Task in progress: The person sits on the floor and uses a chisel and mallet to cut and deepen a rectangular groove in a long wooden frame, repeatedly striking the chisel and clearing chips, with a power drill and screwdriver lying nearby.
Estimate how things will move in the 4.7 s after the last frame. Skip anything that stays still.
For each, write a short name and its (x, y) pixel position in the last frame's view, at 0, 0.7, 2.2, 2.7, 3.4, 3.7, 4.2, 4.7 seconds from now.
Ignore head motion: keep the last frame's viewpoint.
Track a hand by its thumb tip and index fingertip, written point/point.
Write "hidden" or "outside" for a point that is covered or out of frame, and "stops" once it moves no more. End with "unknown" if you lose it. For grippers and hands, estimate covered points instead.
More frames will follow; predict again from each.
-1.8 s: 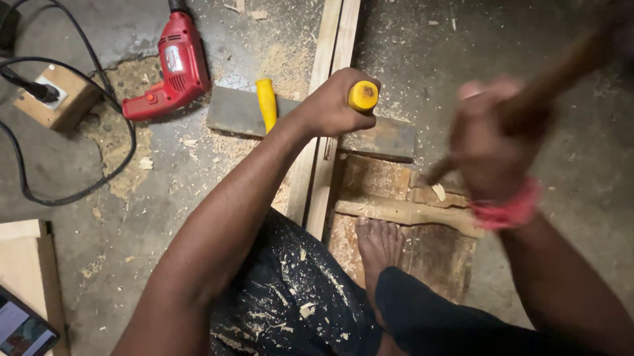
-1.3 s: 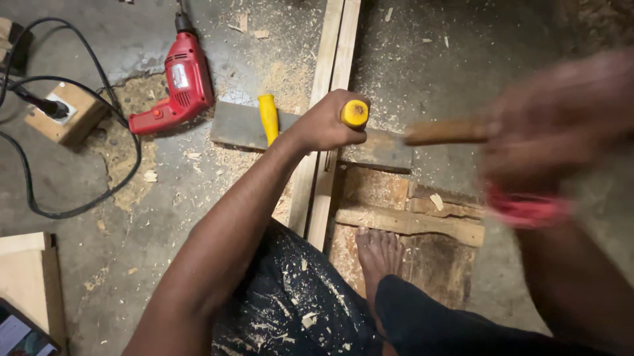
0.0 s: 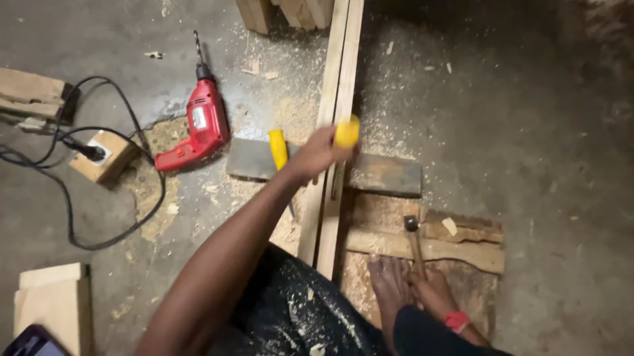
wide chisel with dark yellow handle: (345, 138) (233, 175) (227, 211) stops
narrow chisel with bright yellow handle: (281, 160) (281, 160) (352, 139) (351, 131) (350, 123) (340, 82) (300, 107) (354, 121)
left hand: (358, 154)/(359, 150) (248, 179)/(226, 167) (363, 154)/(360, 144) (365, 152)/(366, 133) (374, 82)/(375, 79) (358, 74)/(360, 84) (325, 102)/(313, 117) (374, 127)/(366, 129)
right hand: (410, 273)/(412, 283) (405, 281)/(407, 286) (422, 191)/(432, 185) (306, 155)/(319, 138) (329, 66)/(329, 73) (345, 57)/(337, 74) (335, 180)/(341, 168) (386, 192)/(391, 166)

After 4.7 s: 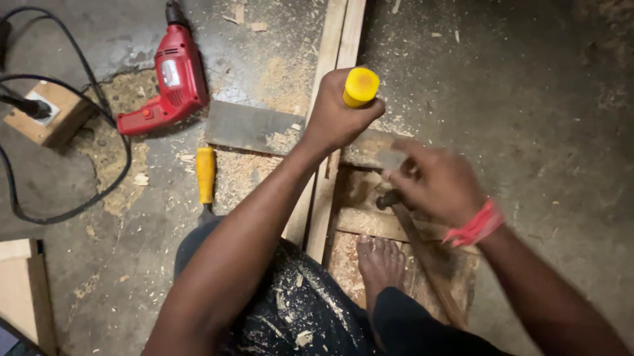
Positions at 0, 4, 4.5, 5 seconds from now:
narrow chisel with bright yellow handle: (359, 91) (349, 53) (332, 62) (313, 73)
left hand: (382, 100)/(372, 101) (367, 62)/(360, 65) (368, 84)/(366, 79) (342, 79)/(335, 77)
right hand: (386, 173)/(392, 144) (386, 18)/(381, 18) (302, 34)/outside (340, 88)/(337, 51)

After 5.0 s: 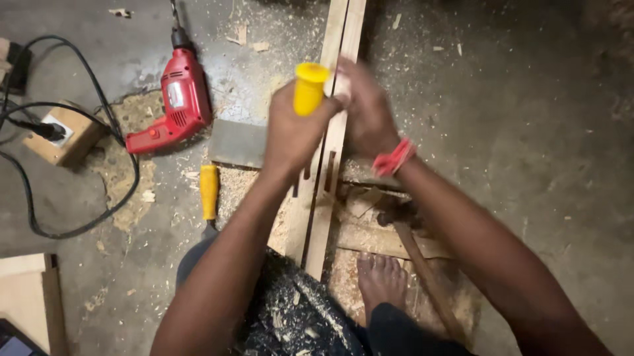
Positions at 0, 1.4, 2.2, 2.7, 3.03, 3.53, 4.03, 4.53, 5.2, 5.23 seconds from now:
ball-peen hammer with wooden handle: (418, 261) (377, 84) (379, 86) (387, 96) (411, 215) (401, 258) (393, 259) (399, 261) (386, 218) (385, 214)
narrow chisel with bright yellow handle: (308, 97) (343, 100) (345, 97) (341, 109) (342, 105) (344, 135) (329, 121) (303, 157) (350, 176) (349, 179)
left hand: (337, 101)/(331, 99) (361, 106)/(357, 110) (363, 103)/(358, 109) (364, 118)/(359, 123) (362, 121)/(357, 125) (361, 141)/(350, 136) (380, 148)/(372, 136) (339, 162)/(325, 165) (366, 188)/(354, 186) (364, 186)/(353, 186)
right hand: (336, 108)/(333, 72) (389, 86)/(389, 73) (381, 94)/(384, 81) (388, 120)/(388, 108) (406, 221)/(400, 211) (391, 272)/(384, 251) (384, 273)/(382, 258) (397, 277)/(395, 265) (456, 234)/(441, 225) (415, 224)/(420, 218)

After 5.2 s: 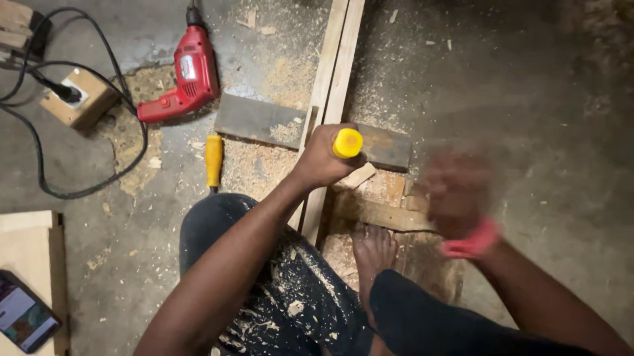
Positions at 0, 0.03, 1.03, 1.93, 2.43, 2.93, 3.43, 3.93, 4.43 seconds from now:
ball-peen hammer with wooden handle: (378, 171) (377, 165) (376, 229) (380, 232) (401, 203) (438, 173) (392, 71) (409, 46) (454, 49)
narrow chisel with bright yellow handle: (347, 144) (346, 147) (316, 216) (345, 66) (345, 81) (354, 81) (345, 68) (342, 77) (345, 82)
left hand: (361, 156)/(350, 153) (359, 154)/(349, 155) (336, 210)/(341, 196) (362, 78)/(354, 83) (365, 83)/(358, 91) (372, 91)/(364, 92) (363, 74)/(359, 77) (358, 84)/(353, 93) (365, 92)/(361, 95)
right hand: (438, 177)/(426, 177) (404, 177)/(408, 177) (382, 242)/(381, 266) (374, 245)/(373, 244) (397, 219)/(396, 220) (431, 192)/(430, 193) (403, 97)/(411, 95) (395, 72)/(404, 75) (434, 72)/(445, 82)

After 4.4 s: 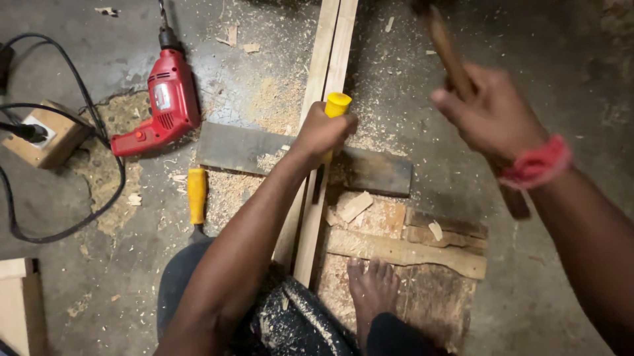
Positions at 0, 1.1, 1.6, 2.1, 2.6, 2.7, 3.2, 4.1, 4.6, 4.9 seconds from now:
ball-peen hammer with wooden handle: (458, 77) (417, 78) (435, 219) (417, 258) (399, 321) (409, 297) (366, 264) (382, 305) (359, 291) (359, 275)
narrow chisel with bright yellow handle: (336, 108) (334, 108) (248, 129) (313, 227) (310, 262) (316, 261) (314, 251) (318, 263) stops
left hand: (358, 119)/(354, 121) (350, 120)/(344, 129) (265, 129)/(268, 114) (329, 243)/(333, 224) (304, 280)/(322, 252) (306, 278)/(323, 252) (303, 276)/(321, 250) (319, 288)/(330, 263) (317, 270)/(328, 252) (318, 264)/(328, 256)
right hand: (435, 103)/(448, 112) (398, 116)/(406, 116) (428, 238)/(432, 241) (406, 278)/(409, 275) (386, 307)/(403, 303) (368, 313)/(394, 307) (364, 289)/(374, 278) (387, 306)/(387, 293) (360, 293)/(376, 285) (364, 291)/(368, 275)

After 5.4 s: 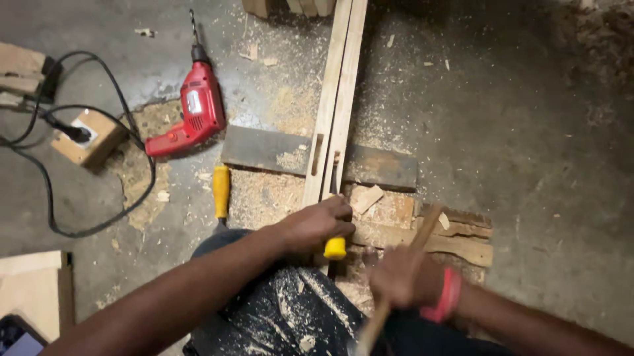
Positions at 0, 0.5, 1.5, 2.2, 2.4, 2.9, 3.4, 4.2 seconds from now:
ball-peen hammer with wooden handle: (398, 282) (389, 249) (442, 249) (461, 137) (410, 145) (414, 224) (436, 225) (401, 174)
narrow chisel with bright yellow handle: (335, 244) (336, 213) (341, 122) (349, 140) (351, 136) (354, 94) (338, 118) (358, 135)
left hand: (338, 241)/(346, 236) (345, 216)/(347, 204) (363, 135)/(355, 134) (361, 157)/(358, 144) (362, 161)/(357, 149) (378, 90)/(372, 102) (365, 131)/(355, 128) (381, 151)/(370, 148)
right hand: (379, 273)/(385, 265) (398, 256)/(406, 247) (422, 252)/(430, 258) (421, 150)/(423, 167) (408, 160)/(415, 162) (404, 240)/(407, 246) (419, 238)/(426, 252) (411, 182)/(410, 181)

